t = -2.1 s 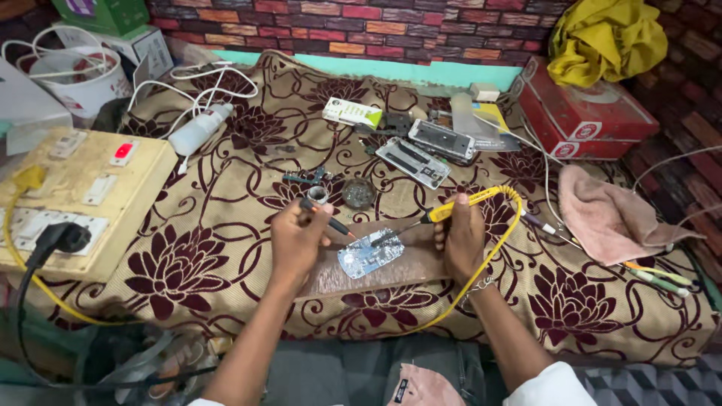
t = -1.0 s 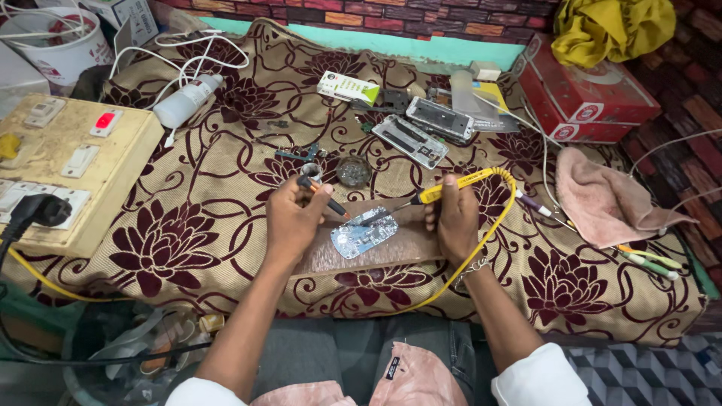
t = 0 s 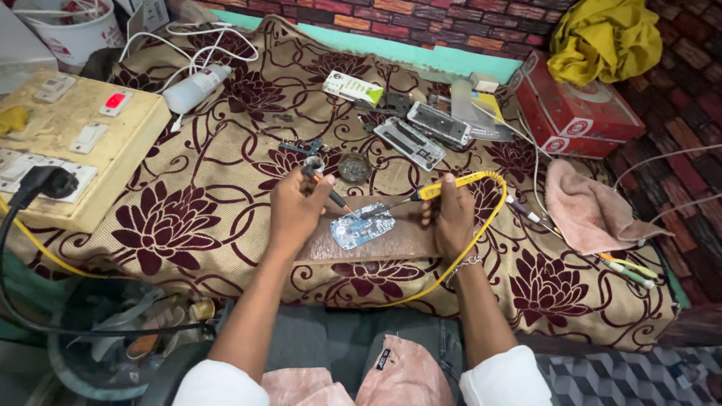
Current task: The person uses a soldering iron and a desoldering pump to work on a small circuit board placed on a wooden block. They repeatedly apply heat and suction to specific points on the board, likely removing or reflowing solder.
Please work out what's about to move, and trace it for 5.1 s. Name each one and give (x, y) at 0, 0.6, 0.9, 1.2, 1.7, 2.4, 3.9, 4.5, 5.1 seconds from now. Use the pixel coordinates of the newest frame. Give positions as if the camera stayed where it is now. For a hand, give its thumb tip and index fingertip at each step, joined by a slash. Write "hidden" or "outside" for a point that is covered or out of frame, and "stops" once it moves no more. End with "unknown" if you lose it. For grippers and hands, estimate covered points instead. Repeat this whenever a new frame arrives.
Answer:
yellow soldering iron: (430, 192) (432, 185) (428, 183) (427, 183) (428, 181) (435, 184) (425, 182) stops
black and orange screwdriver: (332, 194) (328, 190) (324, 186) (323, 185) (322, 182) (325, 182) (318, 176) stops
left hand: (330, 182)/(323, 192) (326, 177)/(319, 186) (323, 174)/(316, 184) (321, 173)/(314, 183) (321, 168)/(316, 176) (323, 168)/(318, 176) (318, 164)/(311, 172) stops
right hand: (449, 174)/(431, 200) (455, 173)/(428, 191) (450, 168)/(425, 185) (450, 166)/(424, 184) (450, 162)/(425, 181) (455, 165)/(437, 186) (445, 158)/(425, 180) (453, 155)/(434, 172) (447, 158)/(425, 181)

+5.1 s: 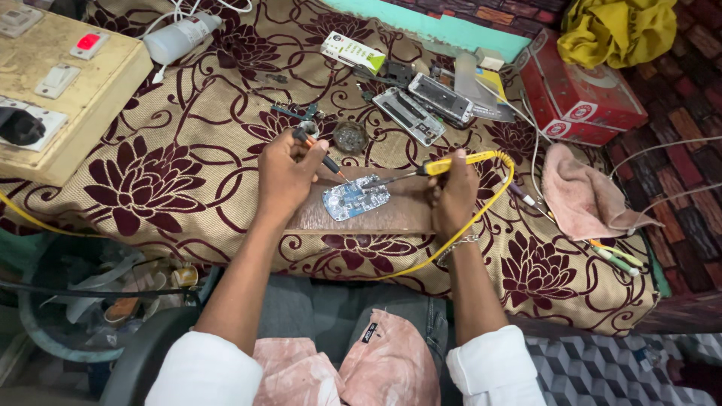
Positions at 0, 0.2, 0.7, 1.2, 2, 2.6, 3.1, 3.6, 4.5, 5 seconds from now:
yellow soldering iron: (437, 167) (447, 172) (432, 173) (433, 172) (434, 175) (434, 176) (461, 181) (440, 183) (441, 182) (453, 184)
right hand: (461, 147)/(436, 170) (473, 152)/(451, 168) (458, 153)/(433, 172) (458, 152)/(434, 171) (458, 155)/(436, 173) (458, 156)/(438, 175) (486, 169)/(463, 176) (464, 166)/(444, 182) (465, 165)/(447, 178) (479, 170)/(456, 180)

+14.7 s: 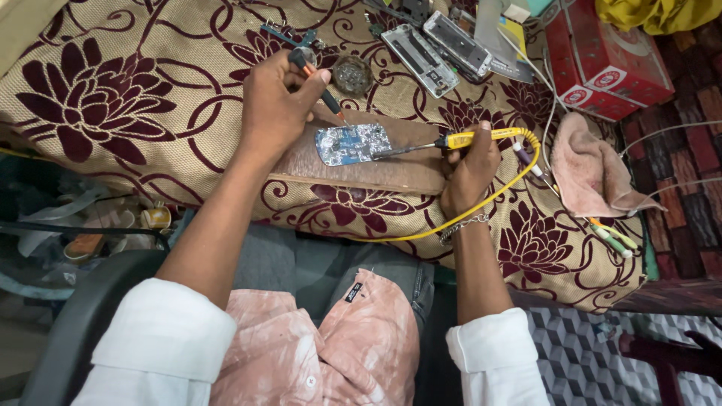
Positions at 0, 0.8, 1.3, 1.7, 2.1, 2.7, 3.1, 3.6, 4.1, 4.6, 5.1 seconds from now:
yellow soldering iron: (457, 140) (464, 140) (473, 149) (471, 151) (471, 152) (473, 153) (473, 153) (469, 148) stops
right hand: (487, 123)/(467, 134) (497, 125)/(473, 136) (502, 139)/(484, 148) (504, 139)/(489, 153) (500, 142)/(485, 156) (500, 143)/(486, 149) (500, 144)/(486, 154) (499, 134)/(480, 148) (502, 136)/(483, 148) (504, 133)/(482, 145) (507, 133)/(485, 143)

